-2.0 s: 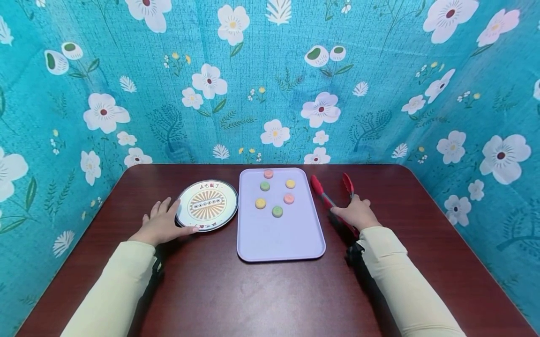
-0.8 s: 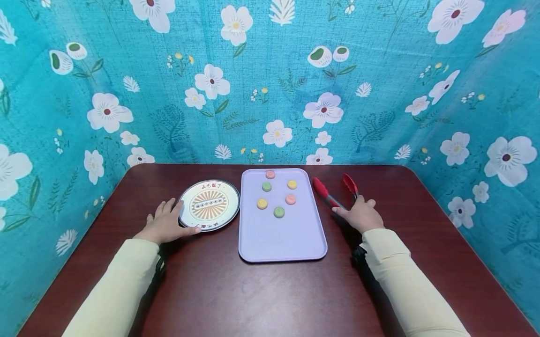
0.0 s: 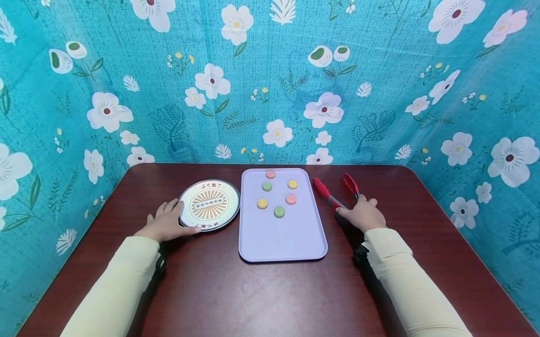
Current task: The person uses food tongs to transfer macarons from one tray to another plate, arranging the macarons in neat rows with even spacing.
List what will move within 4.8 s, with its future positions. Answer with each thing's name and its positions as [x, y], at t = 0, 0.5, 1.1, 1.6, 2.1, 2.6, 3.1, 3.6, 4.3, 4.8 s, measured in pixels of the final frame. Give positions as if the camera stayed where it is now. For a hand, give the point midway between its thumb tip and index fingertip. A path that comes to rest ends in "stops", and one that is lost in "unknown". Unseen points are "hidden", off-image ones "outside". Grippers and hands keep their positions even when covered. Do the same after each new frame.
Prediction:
red-tipped metal food tongs: [343, 198] [343, 197] [345, 197] [346, 197] [347, 194] [344, 195] [337, 199] [332, 202] [326, 205] [323, 208]
right hand: [354, 205] [354, 206] [356, 206] [357, 204] [358, 201] [356, 202] [348, 206] [343, 210] [337, 214] [336, 217]

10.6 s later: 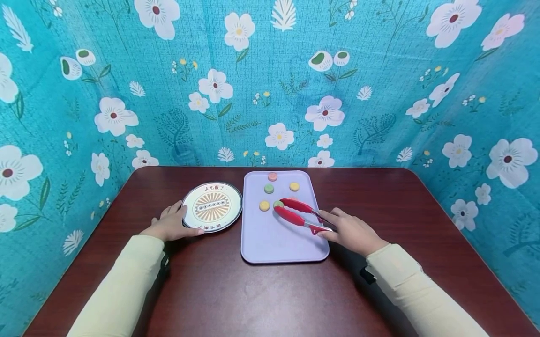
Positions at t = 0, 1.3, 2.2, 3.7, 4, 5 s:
red-tipped metal food tongs: [310, 218] [298, 214] [290, 210] [269, 200] [264, 198] [250, 195]
green macaron: [278, 205] [266, 201] [259, 197] [238, 189] [235, 187] [222, 184]
right hand: [325, 226] [312, 222] [302, 218] [282, 206] [277, 204] [263, 200]

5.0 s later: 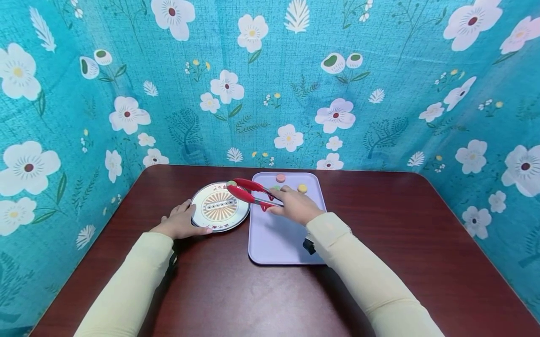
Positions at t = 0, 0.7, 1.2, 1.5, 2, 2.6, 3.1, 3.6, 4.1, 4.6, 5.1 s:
red-tipped metal food tongs: [259, 196] [251, 197] [246, 196] [244, 196] [242, 196] [239, 198] [236, 198] stops
green macaron: [231, 184] [225, 187] [221, 186] [219, 186] [217, 187] [215, 190] [213, 190] stops
right hand: [272, 201] [263, 203] [258, 201] [255, 201] [253, 200] [249, 202] [246, 202] stops

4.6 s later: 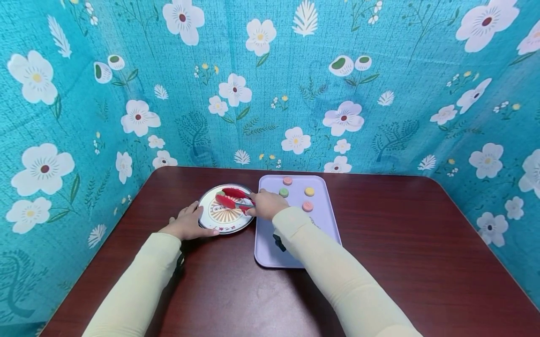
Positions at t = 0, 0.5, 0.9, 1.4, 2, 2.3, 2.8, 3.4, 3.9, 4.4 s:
red-tipped metal food tongs: [241, 200] [241, 202] [242, 202] [244, 201] [247, 199] [252, 198] [261, 197] [273, 197] [280, 198] [287, 200]
right hand: [252, 205] [252, 206] [253, 208] [255, 206] [259, 203] [264, 204] [274, 202] [284, 203] [293, 205] [300, 208]

